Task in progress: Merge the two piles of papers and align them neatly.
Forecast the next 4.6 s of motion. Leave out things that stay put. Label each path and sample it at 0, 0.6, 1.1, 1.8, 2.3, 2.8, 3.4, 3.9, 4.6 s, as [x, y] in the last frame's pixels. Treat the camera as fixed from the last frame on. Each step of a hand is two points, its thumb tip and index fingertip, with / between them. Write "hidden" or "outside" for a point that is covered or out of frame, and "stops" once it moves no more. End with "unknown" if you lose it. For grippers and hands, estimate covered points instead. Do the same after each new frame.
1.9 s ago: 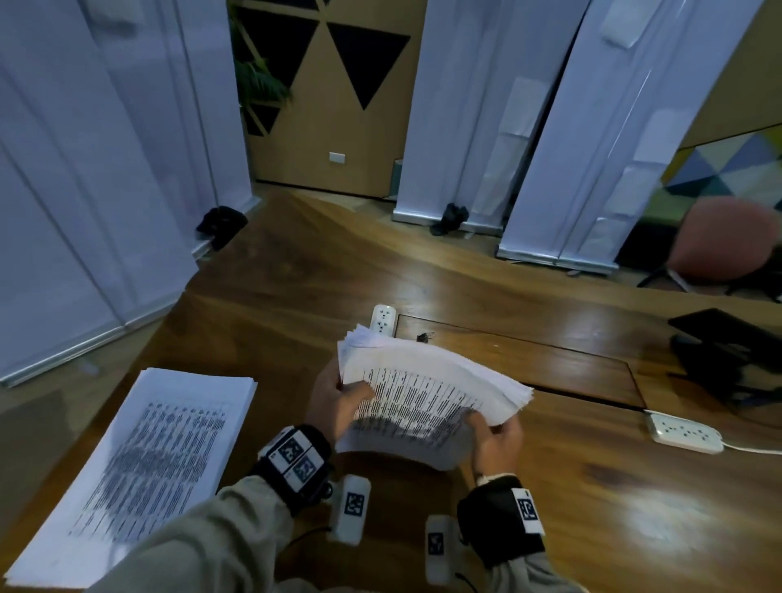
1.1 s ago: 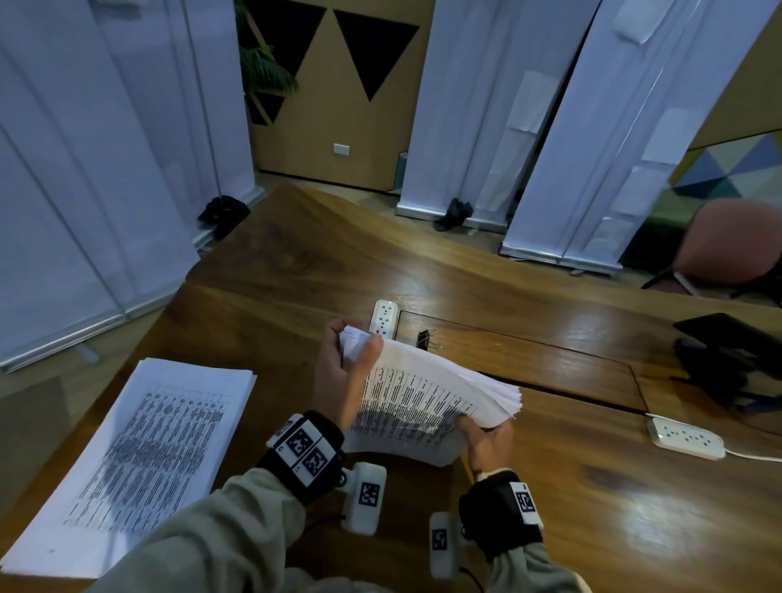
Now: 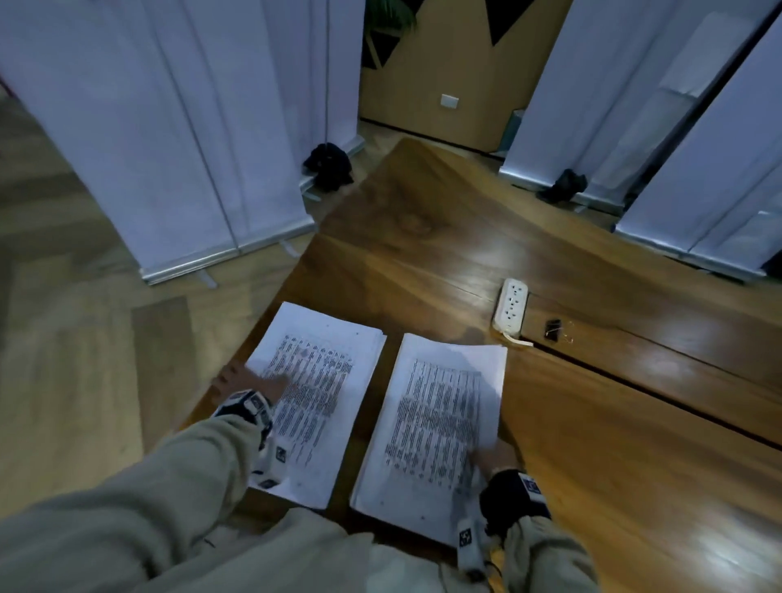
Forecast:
stack of printed papers: [434, 430] [434, 431] [448, 485] hidden hidden hidden hidden hidden hidden
stack of printed papers: [310, 397] [319, 400] [433, 362] [447, 442] [610, 357] [591, 386] [626, 381] [638, 376] [646, 358]
left hand: [293, 372]/[237, 362] [302, 380]/[269, 380] [419, 346]/[403, 328] [418, 410]/[387, 380] [505, 352]/[515, 338] [518, 373]/[531, 347] [562, 302]/[546, 299] [547, 305]/[541, 295] [538, 325]/[542, 302]
right hand: [474, 453]/[472, 457] [474, 456]/[468, 458] [469, 460]/[468, 447] [468, 452]/[473, 438] [605, 407]/[618, 395] [597, 407]/[618, 393] [625, 386]/[638, 376] [686, 367]/[679, 374] [658, 376]/[696, 371]

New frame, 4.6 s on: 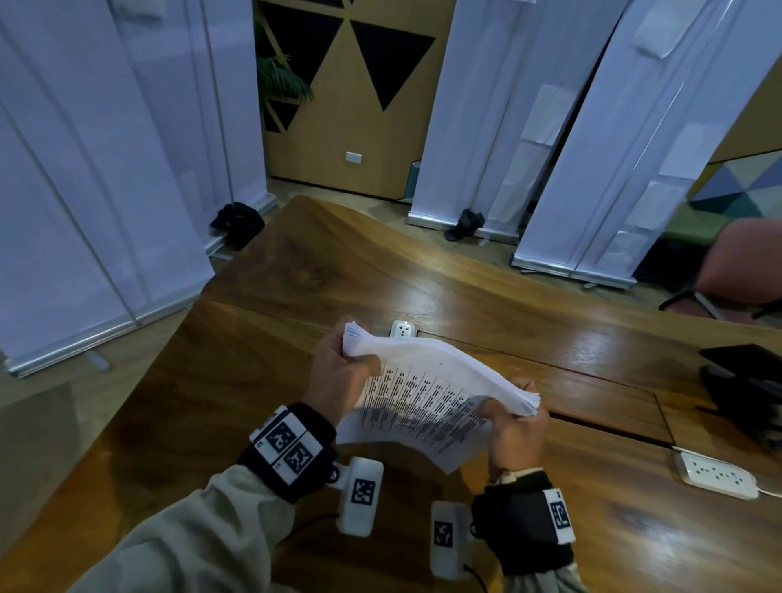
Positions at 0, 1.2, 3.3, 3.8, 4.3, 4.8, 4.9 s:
stack of printed papers: [428, 397] [379, 415] [381, 444] [380, 421] [387, 424] [387, 428] [386, 431]
left hand: [374, 372]/[369, 351] [314, 388]/[324, 391] [304, 435]/[302, 428] [290, 417]/[292, 403] [313, 392]/[305, 382] [309, 376]/[303, 389] [308, 377]/[301, 393]
right hand: [475, 405]/[501, 395] [420, 456]/[415, 455] [445, 462]/[456, 448] [457, 454]/[459, 450] [445, 428]/[463, 418] [471, 406]/[483, 418] [475, 404]/[482, 416]

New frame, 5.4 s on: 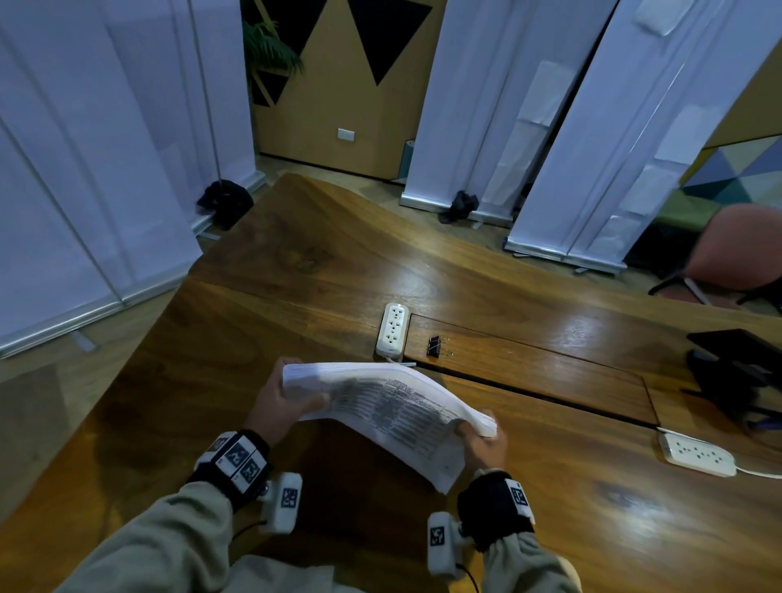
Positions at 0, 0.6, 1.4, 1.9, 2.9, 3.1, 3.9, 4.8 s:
stack of printed papers: [389, 412] [380, 421] [413, 405] [408, 389] [414, 378] [401, 395] stops
left hand: [328, 394]/[311, 372] [364, 358]/[365, 340] [337, 322]/[314, 290] [366, 376]/[357, 343] [358, 387]/[362, 363] [352, 403]/[357, 382] [366, 377]/[353, 352] [351, 321]/[348, 337]
right hand: [457, 429]/[461, 416] [442, 447]/[444, 423] [439, 402]/[455, 374] [428, 402]/[454, 375] [430, 397]/[454, 364] [417, 408]/[442, 388] [438, 387]/[466, 373] [502, 357]/[482, 373]

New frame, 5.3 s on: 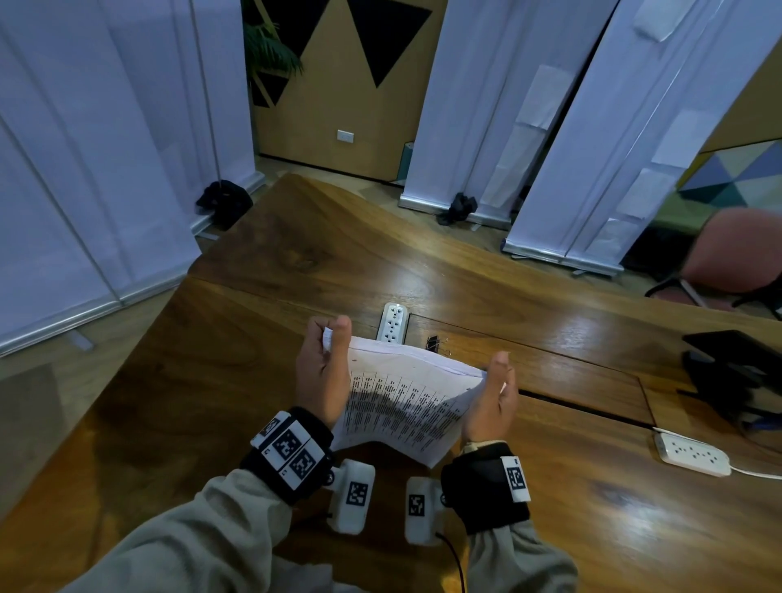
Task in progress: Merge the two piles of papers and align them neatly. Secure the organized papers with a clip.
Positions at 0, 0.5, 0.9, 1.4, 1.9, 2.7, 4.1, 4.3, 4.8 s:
stack of printed papers: [403, 395] [401, 398] [400, 392] [412, 379] [408, 382] [371, 440] [362, 446] [369, 449] [376, 473]
black binder clip: [433, 344] [433, 344] [433, 344] [433, 344] [433, 344] [433, 344] [410, 330] [408, 333] [424, 356]
left hand: [345, 318]/[346, 340] [364, 362]/[340, 359] [362, 374]/[357, 351] [374, 358]/[372, 335] [376, 370]/[379, 360] [358, 407]/[354, 403] [348, 415]/[335, 416] [356, 423]/[348, 416] [357, 438]/[348, 437]
right hand: [501, 348]/[475, 361] [485, 360]/[480, 377] [427, 396]/[444, 372] [425, 380]/[449, 366] [413, 387]/[432, 386] [388, 432]/[409, 434] [423, 352]/[436, 333] [425, 344]/[428, 327] [429, 341]/[438, 317]

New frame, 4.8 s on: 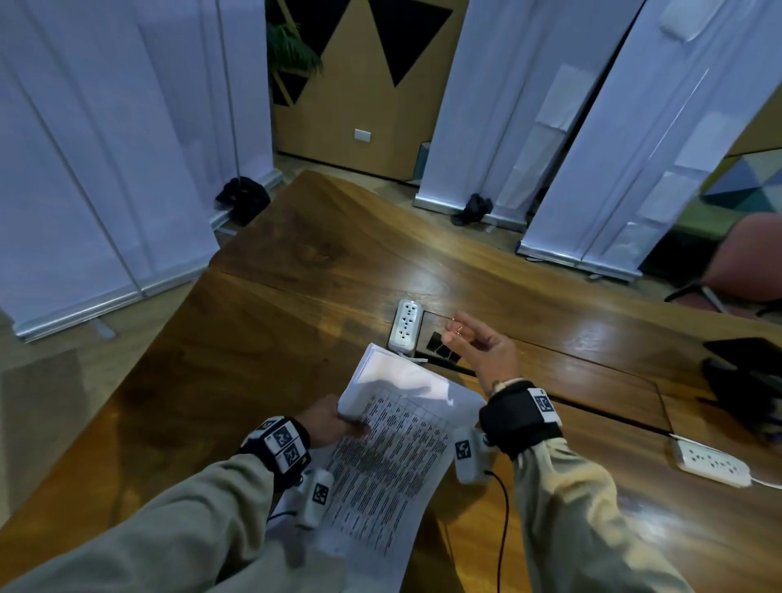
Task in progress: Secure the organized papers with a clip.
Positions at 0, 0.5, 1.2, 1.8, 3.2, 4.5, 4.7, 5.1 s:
stack of printed papers: [389, 465] [385, 470] [385, 469] [390, 466] [401, 460] [410, 473] [410, 472] [408, 458]
black binder clip: [444, 346] [441, 371] [417, 375] [400, 371] [369, 367] [363, 390] [358, 389] [367, 366]
left hand: [371, 429]/[362, 428] [378, 437]/[373, 423] [379, 435]/[382, 414] [378, 441]/[378, 422] [371, 353]/[370, 354] [369, 431]/[377, 393] [363, 422]/[384, 360] [377, 391]/[392, 328]
right hand: [445, 336]/[455, 312] [439, 355]/[443, 338] [422, 356]/[425, 339] [407, 376]/[421, 330] [443, 394]/[450, 381] [429, 409]/[438, 395] [432, 405]/[440, 392] [443, 396]/[448, 382]

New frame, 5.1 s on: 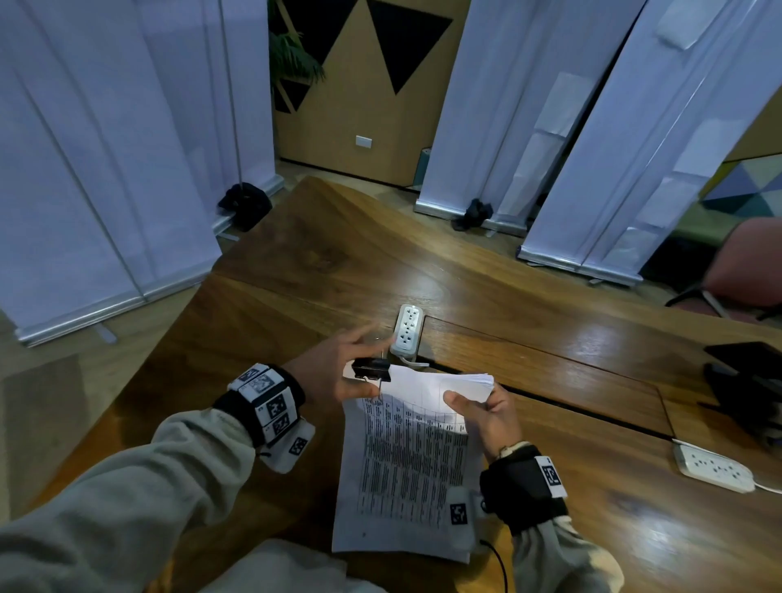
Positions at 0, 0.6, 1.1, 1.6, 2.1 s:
stack of printed papers: [411, 461] [403, 460] [374, 460] [368, 445] [368, 444]
black binder clip: [370, 369] [373, 366] [360, 360] stops
left hand: [379, 394]/[394, 332] [372, 385]/[374, 370] [348, 419]/[341, 411] [331, 423]/[313, 410] [336, 436]/[315, 412]
right hand: [445, 400]/[450, 385] [447, 394]/[453, 383] [397, 498]/[407, 496] [413, 479]/[428, 456] [413, 494]/[412, 478]

